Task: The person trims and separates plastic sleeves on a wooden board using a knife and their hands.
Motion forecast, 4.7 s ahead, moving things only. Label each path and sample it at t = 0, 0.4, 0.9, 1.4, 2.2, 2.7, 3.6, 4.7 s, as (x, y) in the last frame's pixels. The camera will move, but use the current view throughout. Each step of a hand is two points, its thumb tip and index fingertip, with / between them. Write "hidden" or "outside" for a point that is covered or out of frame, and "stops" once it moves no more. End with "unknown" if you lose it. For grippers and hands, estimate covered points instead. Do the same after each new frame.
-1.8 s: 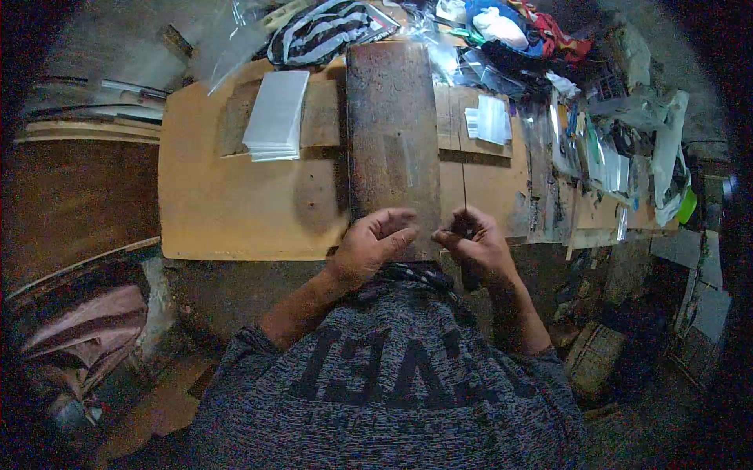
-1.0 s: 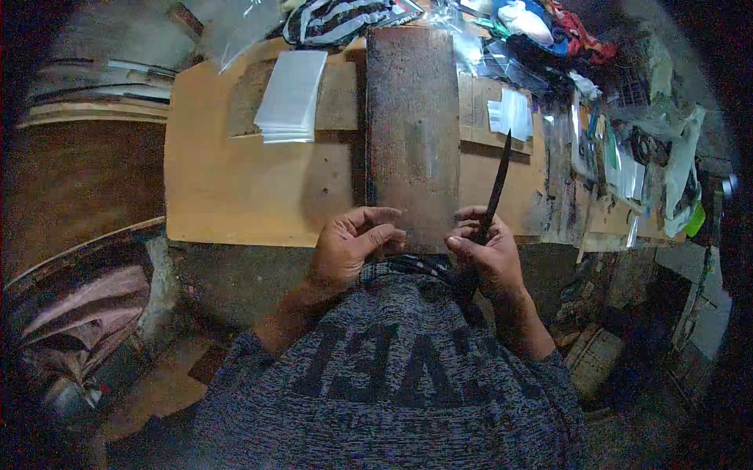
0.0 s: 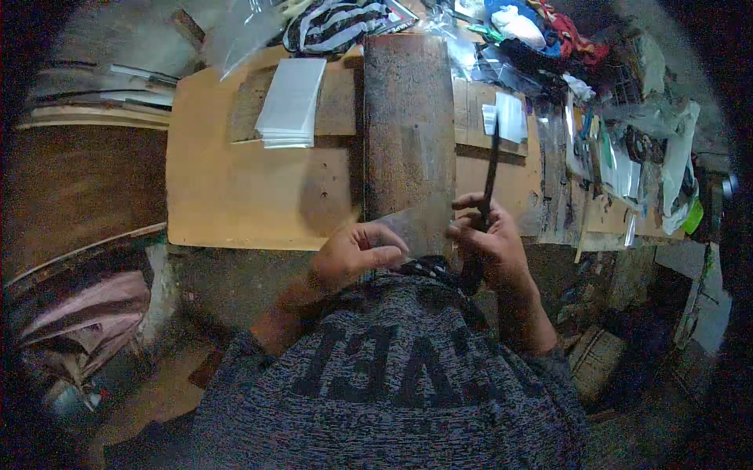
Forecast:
dark-handled knife: (486, 202) (466, 193) (427, 202) (474, 206) (487, 213) (467, 208) (450, 239) (450, 214)
clear plastic sleeve: (418, 229) (416, 213) (395, 232) (414, 236) (425, 238) (424, 241) (392, 218) (410, 209)
left hand: (400, 255)/(402, 255) (404, 232)/(408, 236) (393, 213)/(394, 212) (384, 222)/(389, 224) (396, 231)/(398, 229) (413, 234)/(413, 243) (379, 213)/(382, 215) (392, 210)/(396, 211)
right hand: (455, 222)/(460, 199) (428, 221)/(436, 189) (405, 256)/(409, 206) (440, 238)/(450, 201) (450, 240)/(464, 201) (443, 242)/(447, 202) (458, 260)/(453, 231) (427, 214)/(437, 182)

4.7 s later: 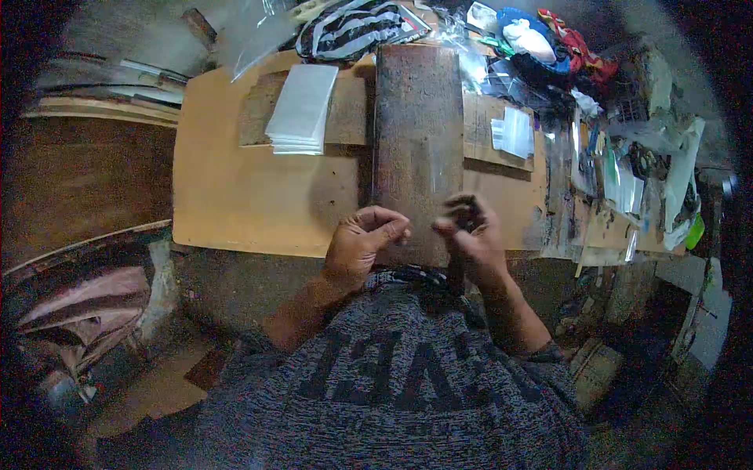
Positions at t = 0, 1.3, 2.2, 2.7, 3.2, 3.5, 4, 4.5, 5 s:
dark-handled knife: (456, 229) (458, 225) (433, 199) (457, 184) (494, 168) (516, 233) (536, 244) (548, 244) (551, 241)
clear plastic sleeve: (418, 223) (385, 186) (405, 212) (421, 184) (432, 164) stops
left hand: (400, 223)/(405, 224) (368, 183)/(374, 189) (404, 229)/(407, 228) (420, 205)/(420, 202) (390, 194)/(376, 172) (429, 146)/(421, 124) (491, 95)/(483, 76) (490, 90)/(477, 73) (500, 79)/(493, 67)
right hand: (434, 228)/(445, 197) (465, 244)/(461, 217) (448, 212)/(444, 188) (433, 180)/(436, 160) (478, 171)/(482, 157) (509, 233)/(509, 217) (526, 255)/(528, 234) (538, 256)/(541, 237) (541, 254)/(543, 237)

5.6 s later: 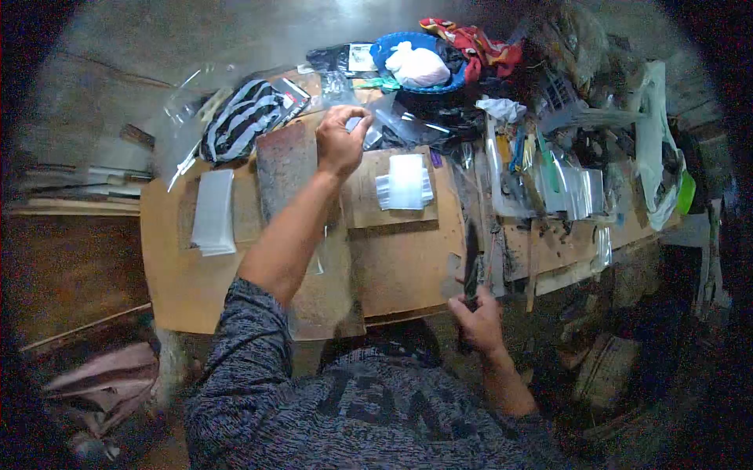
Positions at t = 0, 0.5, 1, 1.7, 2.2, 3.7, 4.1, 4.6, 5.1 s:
dark-handled knife: (471, 288) (375, 260) (323, 276) (315, 278) (314, 270) (309, 299) (301, 286) (307, 277) (304, 270)
clear plastic sleeve: (367, 117) (337, 285) (290, 296) (275, 296) (268, 289) (242, 270) (267, 286) (276, 305) (282, 285)
left hand: (370, 121)/(364, 117) (324, 284)/(322, 277) (273, 299)/(288, 282) (256, 293)/(265, 293) (246, 280)/(257, 281) (227, 264)/(237, 272) (264, 290)/(270, 292) (271, 303)/(276, 302) (270, 275)/(275, 274)
right hand: (451, 303)/(457, 279) (347, 294)/(353, 268) (301, 288)/(303, 285) (293, 292)/(302, 289) (291, 280)/(299, 278) (317, 313)/(319, 288) (313, 299)/(315, 276) (321, 284)/(316, 259) (287, 288)/(290, 278)

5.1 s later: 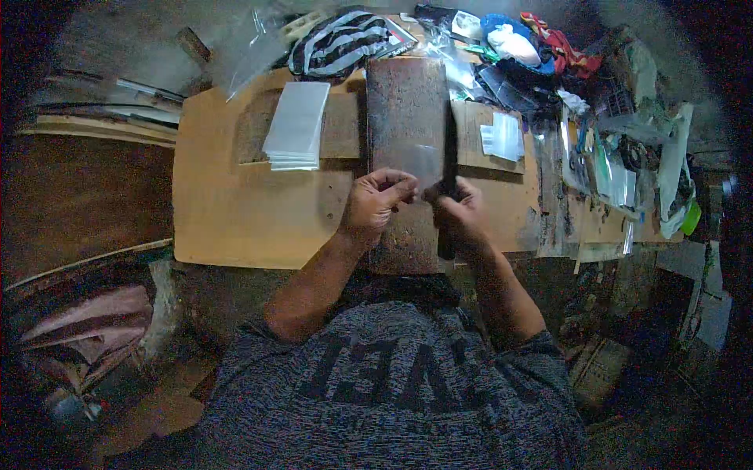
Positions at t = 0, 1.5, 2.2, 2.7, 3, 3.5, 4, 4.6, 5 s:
dark-handled knife: (448, 182) (445, 205) (456, 203) (453, 217) (444, 206) (425, 204) (479, 164) (446, 139) (518, 134)
clear plastic sleeve: (421, 194) (384, 177) (384, 176) (379, 167) (394, 198) (395, 209) (393, 203) (422, 165) (420, 171)
left hand: (410, 181)/(412, 182) (375, 180)/(379, 183) (367, 184)/(371, 193) (366, 180)/(373, 186) (394, 207)/(397, 209) (404, 226)/(407, 221) (395, 225)/(396, 226) (398, 214)/(394, 204) (381, 222)/(376, 213)
right hand: (427, 198)/(425, 190) (457, 219)/(463, 194) (465, 220)/(470, 192) (462, 233)/(468, 203) (455, 224)/(462, 195) (438, 220)/(436, 190) (464, 183)/(465, 169) (430, 154)/(434, 148) (505, 138)/(506, 135)

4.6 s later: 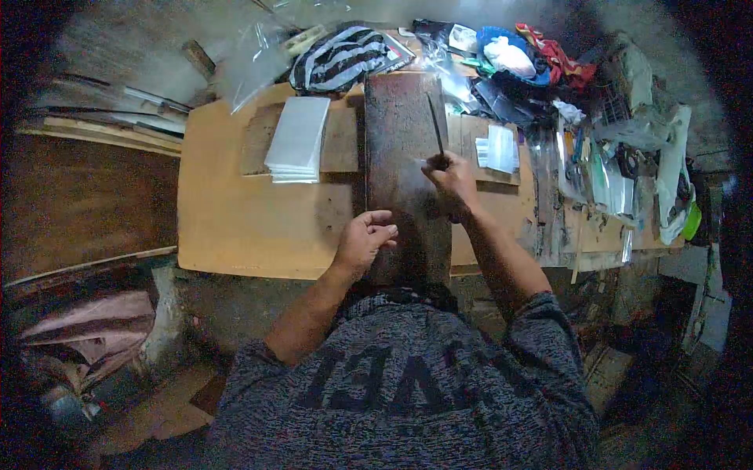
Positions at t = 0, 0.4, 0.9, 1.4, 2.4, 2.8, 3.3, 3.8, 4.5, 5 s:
dark-handled knife: (441, 153) (511, 146) (535, 118) (528, 109) (500, 216) (468, 229) (458, 221) (447, 227) (462, 223) (462, 219)
clear plastic sleeve: hidden hidden hidden (519, 113) (439, 229) (401, 234) (394, 237) (390, 236) (400, 240) (399, 232)
left hand: (393, 225)/(390, 216) (376, 234)/(373, 225) (380, 235)/(376, 226) (377, 241)/(373, 233) (401, 223)/(420, 219) (381, 237)/(391, 243) (370, 237)/(375, 233) (375, 252)/(377, 239) (375, 238)/(380, 232) (373, 222)/(375, 214)
right hand: (425, 168)/(429, 161) (499, 150)/(500, 147) (520, 121)/(533, 117) (521, 112)/(532, 108) (460, 224)/(462, 207) (435, 240)/(431, 237) (427, 241)/(424, 236) (430, 226)/(417, 223) (421, 238)/(439, 206) (424, 232)/(444, 202)

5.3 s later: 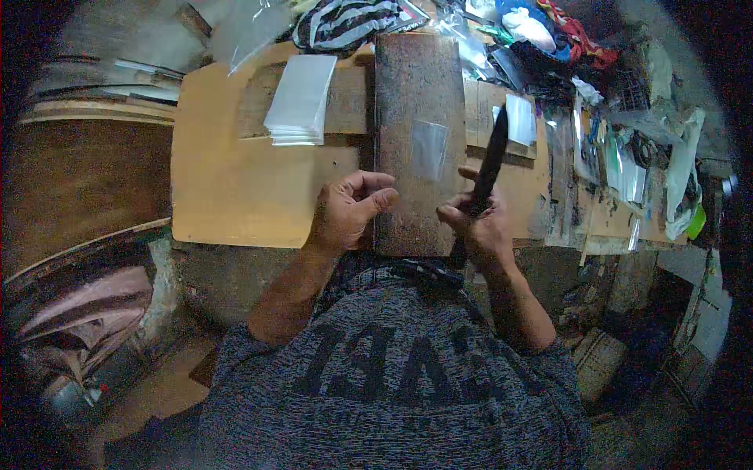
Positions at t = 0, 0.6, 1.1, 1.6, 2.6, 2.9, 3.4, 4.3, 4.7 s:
dark-handled knife: (482, 188) (464, 193) (474, 189) (461, 214) (488, 154) (450, 182) (468, 177) (464, 171) (466, 196)
clear plastic sleeve: (415, 202) (425, 211) (403, 196) (391, 181) (401, 200) (427, 193) (411, 179) (403, 181) (384, 164)
left hand: (390, 192)/(390, 182) (413, 213)/(412, 211) (399, 194)/(401, 203) (382, 175)/(385, 184) (405, 228)/(404, 230) (424, 186)/(426, 188) (400, 176)/(403, 178) (401, 184)/(406, 192) (371, 157)/(379, 168)
right hand: (444, 204)/(464, 172) (435, 214)/(443, 180) (474, 214)/(472, 184) (470, 233)/(467, 192) (496, 171)/(498, 142) (429, 206)/(427, 186) (442, 197)/(443, 189) (462, 185)/(455, 171) (482, 210)/(481, 184)

